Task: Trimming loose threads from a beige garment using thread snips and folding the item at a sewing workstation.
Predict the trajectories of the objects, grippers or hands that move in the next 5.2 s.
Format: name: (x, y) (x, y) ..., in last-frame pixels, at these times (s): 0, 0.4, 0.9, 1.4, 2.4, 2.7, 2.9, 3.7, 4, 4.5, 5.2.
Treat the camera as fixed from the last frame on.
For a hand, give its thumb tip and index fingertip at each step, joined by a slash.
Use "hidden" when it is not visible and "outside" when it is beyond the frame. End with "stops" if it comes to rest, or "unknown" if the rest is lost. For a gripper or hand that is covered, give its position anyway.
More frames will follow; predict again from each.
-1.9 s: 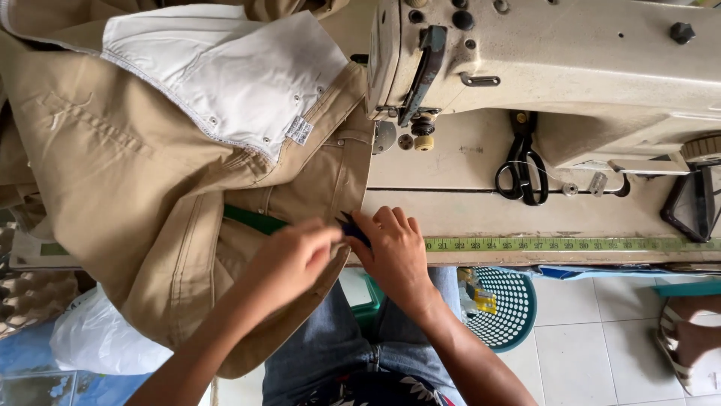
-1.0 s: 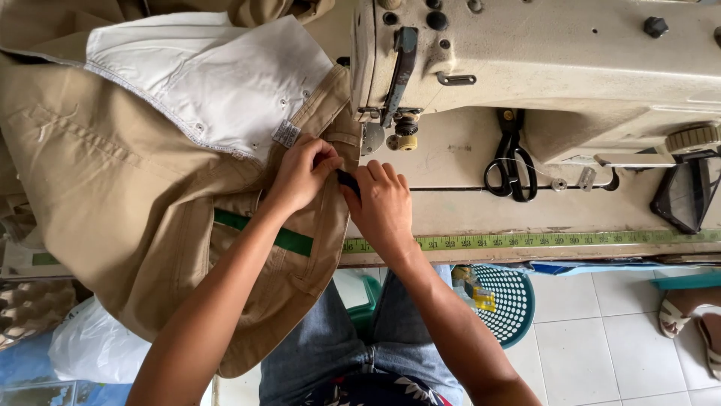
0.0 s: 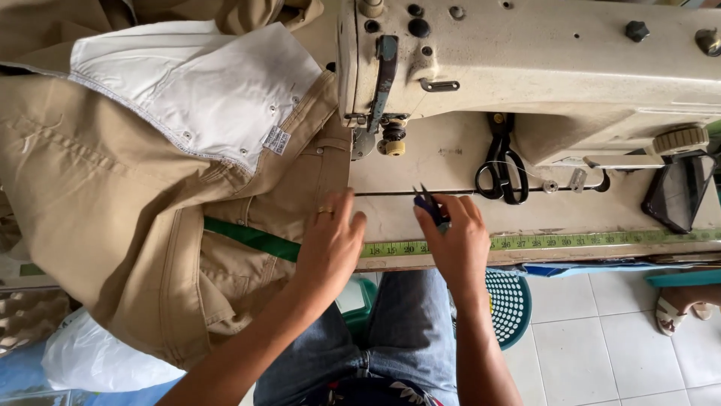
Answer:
beige trousers with white pocket lining: (158, 175) (159, 179) (142, 192) (140, 191) (149, 181) (149, 182) (150, 183) (146, 187) (145, 185) (148, 187) (152, 188)
blue thread snips: (431, 208) (399, 217) (322, 164) (300, 150) (374, 221) (373, 210) (368, 210) (331, 199) (320, 194) (340, 195) (459, 194)
left hand: (354, 231)/(357, 225) (332, 268)/(337, 237) (239, 279)/(250, 231) (296, 187)/(289, 173) (311, 168)/(304, 170) (291, 163)/(290, 168) (323, 175)/(310, 172) (274, 163)/(278, 170) (258, 166)/(268, 172) (252, 166)/(264, 171) (326, 175)/(322, 179)
right hand: (412, 209)/(432, 201) (388, 224)/(401, 208) (308, 175)/(318, 153) (286, 162)/(292, 144) (361, 230)/(374, 207) (359, 216)/(371, 196) (353, 216)/(365, 195) (318, 208)/(328, 186) (308, 202)/(316, 184) (335, 204)/(341, 186) (341, 193)/(337, 170)

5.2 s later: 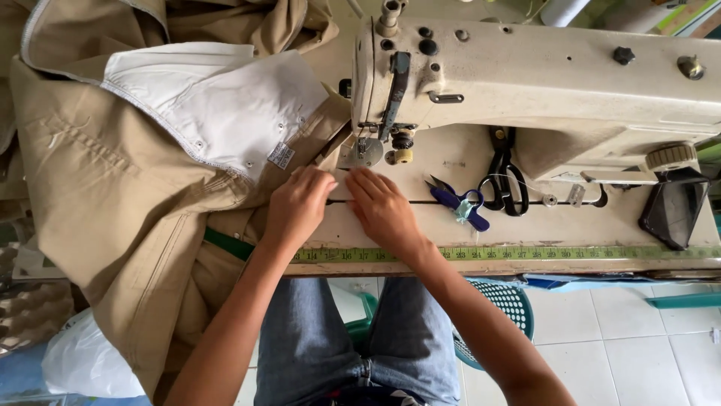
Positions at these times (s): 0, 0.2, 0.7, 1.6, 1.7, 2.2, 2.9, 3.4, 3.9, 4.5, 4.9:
left hand: (336, 183)/(332, 186) (361, 182)/(353, 182) (356, 178)/(350, 179) (378, 186)/(374, 192) (401, 207)/(395, 212) (392, 253)/(401, 246) (250, 238)/(259, 222) (272, 239)/(270, 234) (261, 223)/(264, 232) (262, 223)/(264, 231) (267, 233)/(267, 236)
right hand: (349, 200)/(346, 179) (354, 218)/(354, 195) (378, 186)/(374, 170) (412, 199)/(410, 203) (420, 205)/(415, 211) (505, 334)/(507, 329) (331, 196)/(344, 187) (496, 328)/(492, 337) (490, 331)/(492, 325) (445, 310)/(435, 300) (338, 230)/(322, 218)

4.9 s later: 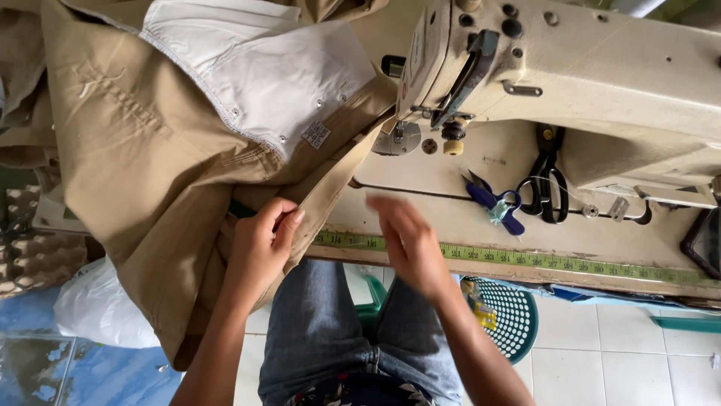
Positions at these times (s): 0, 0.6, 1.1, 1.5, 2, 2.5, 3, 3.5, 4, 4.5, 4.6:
left hand: (300, 213)/(298, 215) (287, 221)/(278, 216) (285, 221)/(277, 216) (285, 221)/(278, 216) (318, 240)/(315, 232) (345, 249)/(350, 229) (335, 258)/(345, 236) (330, 262)/(346, 242) (324, 272)/(341, 254) (270, 188)/(267, 170) (266, 179)/(262, 171)
right hand: (378, 219)/(362, 204) (333, 155)/(323, 141) (342, 148)/(327, 138) (344, 146)/(327, 139) (363, 162)/(355, 155) (388, 202)/(359, 192) (373, 220)/(344, 210) (388, 209)/(356, 188) (404, 221)/(384, 209) (479, 276)/(463, 265) (473, 270)/(456, 262)

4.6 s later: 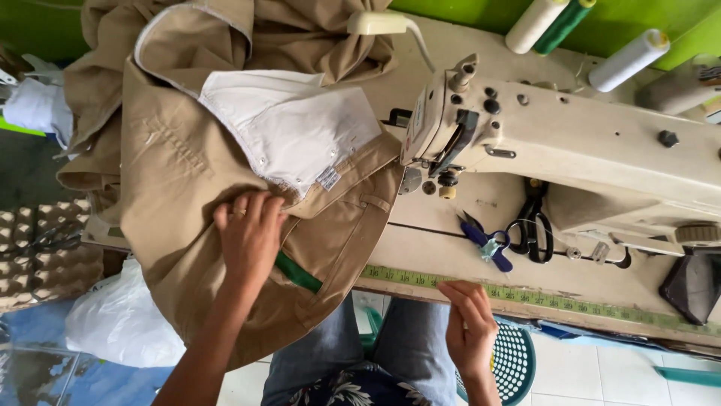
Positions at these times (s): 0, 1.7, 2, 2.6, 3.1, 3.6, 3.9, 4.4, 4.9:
beige trousers with white pocket lining: (242, 192) outside outside (244, 65) (293, 83) (311, 109) (311, 109) (324, 103) (321, 76)
left hand: (281, 209)/(279, 202) outside unknown
right hand: (454, 296)/(440, 288) (248, 181)/(260, 124) (71, 124)/outside (306, 63)/(335, 39) (395, 258)/(405, 230) (376, 244)/(378, 242) (502, 330)/(496, 332) (473, 312)/(469, 296) (403, 290)/(396, 280)

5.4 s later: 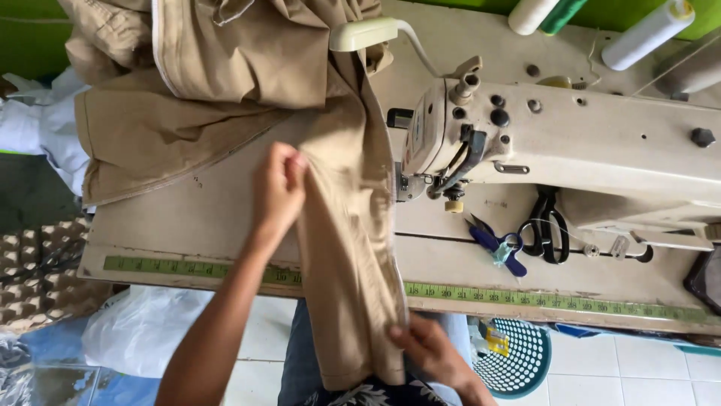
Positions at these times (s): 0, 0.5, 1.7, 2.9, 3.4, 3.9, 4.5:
beige trousers with white pocket lining: (315, 113) (300, 110) (282, 136) (281, 163) (286, 163) (293, 157) (299, 160)
left hand: (297, 159)/(297, 162) (312, 191)/(319, 178) (327, 278)/(331, 273) (333, 308)/(333, 305) (325, 315)/(325, 315) (328, 311)/(330, 290) (358, 319)/(358, 318)
right hand: (392, 331)/(396, 342) (413, 207)/(416, 187) (382, 268)/(391, 242) (388, 284)/(381, 275) (392, 282)/(387, 274) (383, 290)/(377, 283) (395, 317)/(391, 294)

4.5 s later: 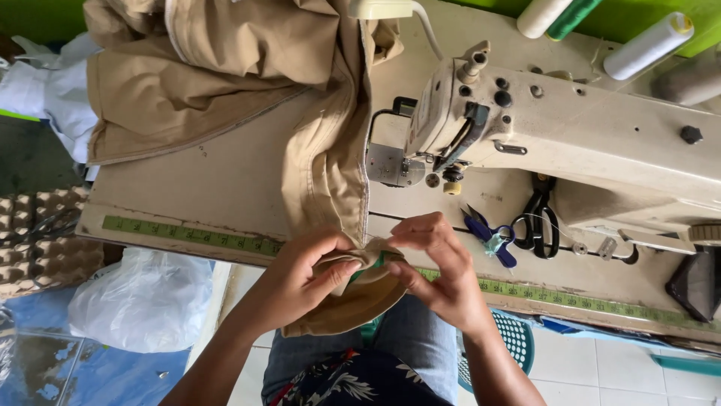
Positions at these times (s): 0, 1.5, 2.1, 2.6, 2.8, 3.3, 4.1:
beige trousers with white pocket lining: (315, 101) (343, 100) (341, 102) (339, 101) (339, 101) (329, 102) (325, 102)
left hand: (357, 266)/(356, 267) (378, 275)/(396, 237) (378, 261)/(395, 230) (376, 272)/(392, 227) (373, 265)/(389, 228) (359, 272)/(363, 270) (365, 275)/(368, 278)
right hand: (391, 266)/(390, 244) (404, 262)/(406, 258) (432, 255)/(432, 257) (482, 258)/(473, 262) (522, 268)/(550, 257) (388, 245)/(383, 253) (383, 278)/(380, 248)

